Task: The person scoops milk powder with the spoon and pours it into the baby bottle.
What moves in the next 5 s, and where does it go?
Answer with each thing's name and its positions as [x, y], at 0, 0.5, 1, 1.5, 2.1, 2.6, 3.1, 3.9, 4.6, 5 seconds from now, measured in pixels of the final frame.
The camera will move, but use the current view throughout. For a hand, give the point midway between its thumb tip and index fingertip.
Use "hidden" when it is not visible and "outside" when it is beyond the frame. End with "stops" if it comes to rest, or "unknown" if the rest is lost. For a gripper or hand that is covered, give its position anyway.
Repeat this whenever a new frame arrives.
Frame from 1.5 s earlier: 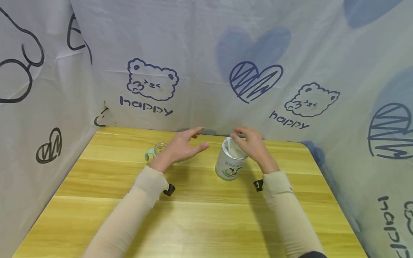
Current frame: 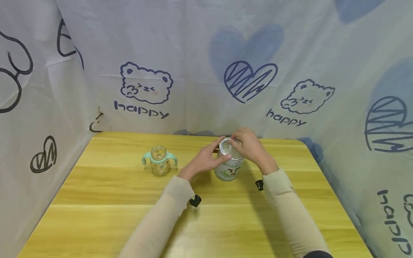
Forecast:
white plastic measuring spoon: [229, 145] [233, 148] [237, 146] [236, 145] [235, 147] [236, 146] [238, 144] [240, 140] [226, 134] [213, 134]
left hand: [225, 144] [225, 145] [226, 145] [226, 145] [226, 146] [226, 146] [226, 145] [222, 143] [200, 138] [185, 137]
right hand: [228, 141] [232, 144] [238, 139] [239, 138] [236, 142] [239, 140] [244, 137] [248, 134] [235, 129] [223, 129]

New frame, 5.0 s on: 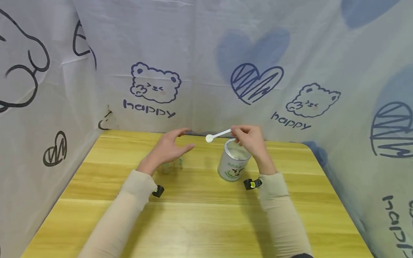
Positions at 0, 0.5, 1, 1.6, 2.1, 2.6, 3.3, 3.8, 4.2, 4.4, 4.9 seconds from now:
white plastic measuring spoon: [219, 134] [206, 135] [193, 136] [181, 139] [175, 141] [173, 141] [174, 142] [174, 143] stops
left hand: [192, 137] [179, 140] [169, 145] [166, 150] stops
right hand: [229, 130] [216, 131] [203, 132] [191, 135] [185, 136] [184, 137] [183, 138] [183, 139] [181, 141] [181, 143] [180, 145]

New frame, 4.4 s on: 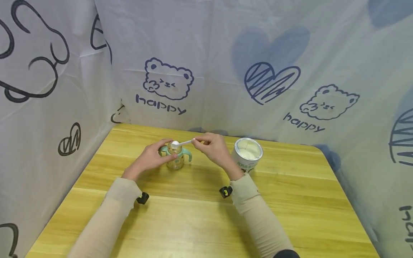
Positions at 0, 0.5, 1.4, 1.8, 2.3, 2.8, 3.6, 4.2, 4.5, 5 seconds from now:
white plastic measuring spoon: [184, 143] [183, 143] [182, 145] [181, 146] [179, 147] [181, 145] [184, 142] [192, 137] [201, 133] [218, 130]
left hand: [176, 147] [176, 147] [176, 146] [176, 147] [176, 147] [175, 146] [176, 147] [179, 143] [187, 140] [198, 137]
right hand: [192, 141] [191, 143] [189, 146] [188, 149] [188, 149] [190, 146] [194, 139] [203, 134] [212, 131] [230, 129]

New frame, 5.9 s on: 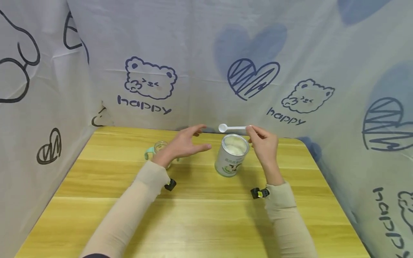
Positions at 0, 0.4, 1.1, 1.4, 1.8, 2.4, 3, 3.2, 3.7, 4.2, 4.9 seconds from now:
white plastic measuring spoon: [234, 128] [239, 132] [243, 138] [243, 142] [241, 145] [237, 145] [236, 149] [236, 150] [235, 150] [237, 147] [240, 145]
left hand: [207, 135] [214, 137] [225, 143] [227, 143] stops
right hand: [244, 127] [249, 130] [253, 136] [254, 139] [248, 143] [240, 144] [237, 147] [236, 147] [236, 149] [240, 146] [247, 141]

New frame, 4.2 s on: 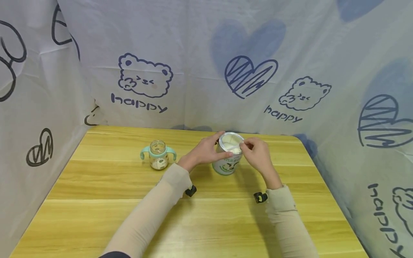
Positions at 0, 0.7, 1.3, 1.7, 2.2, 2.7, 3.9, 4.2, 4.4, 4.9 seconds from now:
white plastic measuring spoon: [235, 145] [237, 143] [238, 142] [241, 138] [237, 132] [221, 129] [193, 133] [186, 135] [181, 136] [174, 138]
left hand: [226, 141] [226, 142] [226, 142] [226, 142] [220, 139] [206, 135] [171, 139] [164, 143] [161, 145] [159, 149]
right hand: [238, 144] [245, 139] [247, 137] [250, 135] [247, 130] [231, 127] [204, 130] [198, 131] [193, 132] [185, 134]

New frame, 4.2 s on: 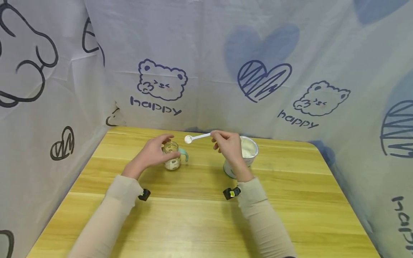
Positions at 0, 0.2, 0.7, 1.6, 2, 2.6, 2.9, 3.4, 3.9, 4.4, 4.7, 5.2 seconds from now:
white plastic measuring spoon: [198, 137] [194, 138] [187, 140] [181, 143] [180, 145] [178, 147] [178, 146] [178, 146] [180, 145] [183, 143] [187, 140] [198, 135]
right hand: [210, 133] [205, 134] [197, 136] [189, 140] [186, 144] [185, 148] [185, 149] [185, 151] [188, 144] [194, 139] [198, 137] [208, 133]

